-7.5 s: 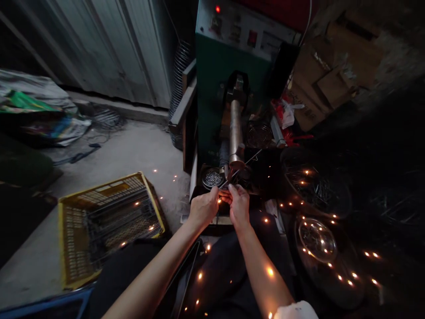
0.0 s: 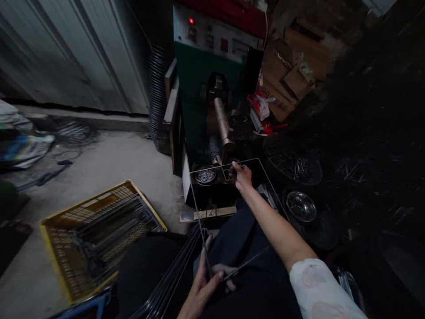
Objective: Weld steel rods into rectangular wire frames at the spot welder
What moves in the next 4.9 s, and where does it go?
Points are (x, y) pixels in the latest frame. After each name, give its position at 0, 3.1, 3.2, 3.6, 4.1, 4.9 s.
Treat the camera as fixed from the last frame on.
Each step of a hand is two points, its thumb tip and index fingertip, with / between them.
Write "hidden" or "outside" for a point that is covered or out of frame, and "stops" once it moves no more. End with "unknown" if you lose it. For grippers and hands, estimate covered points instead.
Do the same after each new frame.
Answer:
rectangular wire frame: (236, 214) hidden hidden (223, 216) (218, 211) (228, 197)
small U-shaped wire piece: (231, 172) hidden hidden (218, 176) (216, 173) (221, 161)
straight steel rod: hidden hidden hidden (305, 210) (230, 216) (233, 199)
right hand: (233, 162)/(236, 165) (296, 224)/(297, 223) (298, 224)/(297, 222) (309, 219)/(304, 215) (248, 258)/(232, 228) (249, 237)/(235, 211)

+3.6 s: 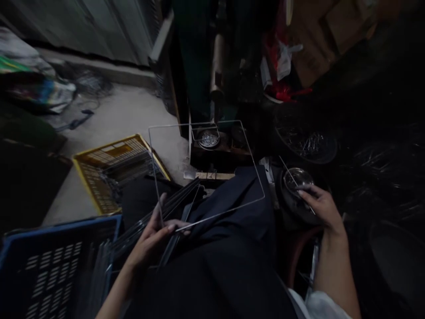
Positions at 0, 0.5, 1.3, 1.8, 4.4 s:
rectangular wire frame: (205, 173) (201, 167) (214, 156) (213, 154) (180, 181)
small U-shaped wire piece: (205, 132) (202, 128) (212, 117) (211, 114) (195, 137)
straight steel rod: (296, 183) (213, 174) (220, 160) (220, 155) (200, 175)
left hand: (179, 225)/(165, 198) (177, 220)/(165, 193) (180, 194)/(173, 177) (182, 192)/(174, 174) unknown
right hand: (296, 192)/(293, 189) (223, 212)/(212, 185) (229, 197)/(219, 170) (229, 193)/(219, 166) (246, 201)/(246, 199)

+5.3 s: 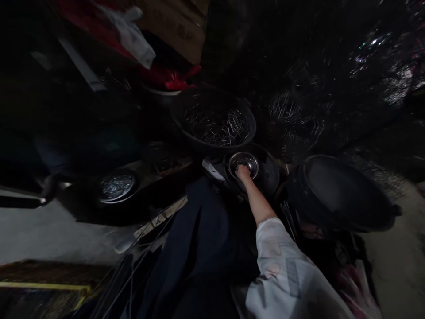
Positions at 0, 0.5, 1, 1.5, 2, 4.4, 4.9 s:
rectangular wire frame: hidden hidden (75, 261) (14, 297) outside hidden hidden
short steel pin: hidden hidden (213, 164) (76, 229) (48, 235) hidden hidden

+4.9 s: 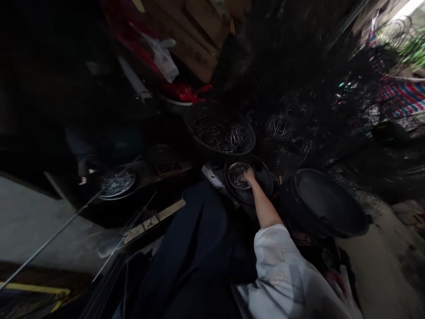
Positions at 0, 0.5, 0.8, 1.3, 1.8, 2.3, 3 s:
rectangular wire frame: hidden (98, 212) (94, 211) (85, 210) (93, 190) (89, 185) (104, 177)
short steel pin: hidden (181, 176) (101, 208) (75, 217) (82, 199) (74, 191) (91, 180)
right hand: (244, 172)/(245, 168) (183, 177)/(178, 175) (101, 214)/(103, 216) (63, 213)/(83, 213) (73, 199)/(90, 199) (66, 192)/(84, 192) (89, 178)/(100, 185)

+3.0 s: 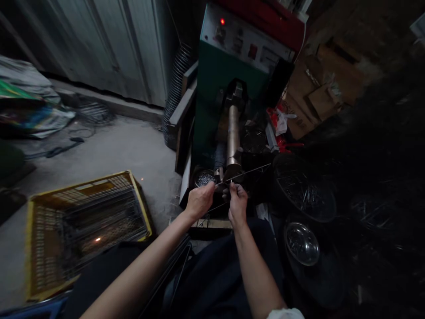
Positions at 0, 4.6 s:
left hand: (213, 188)/(212, 192) outside/(179, 277)
right hand: (232, 183)/(229, 188) (299, 187)/(299, 186)

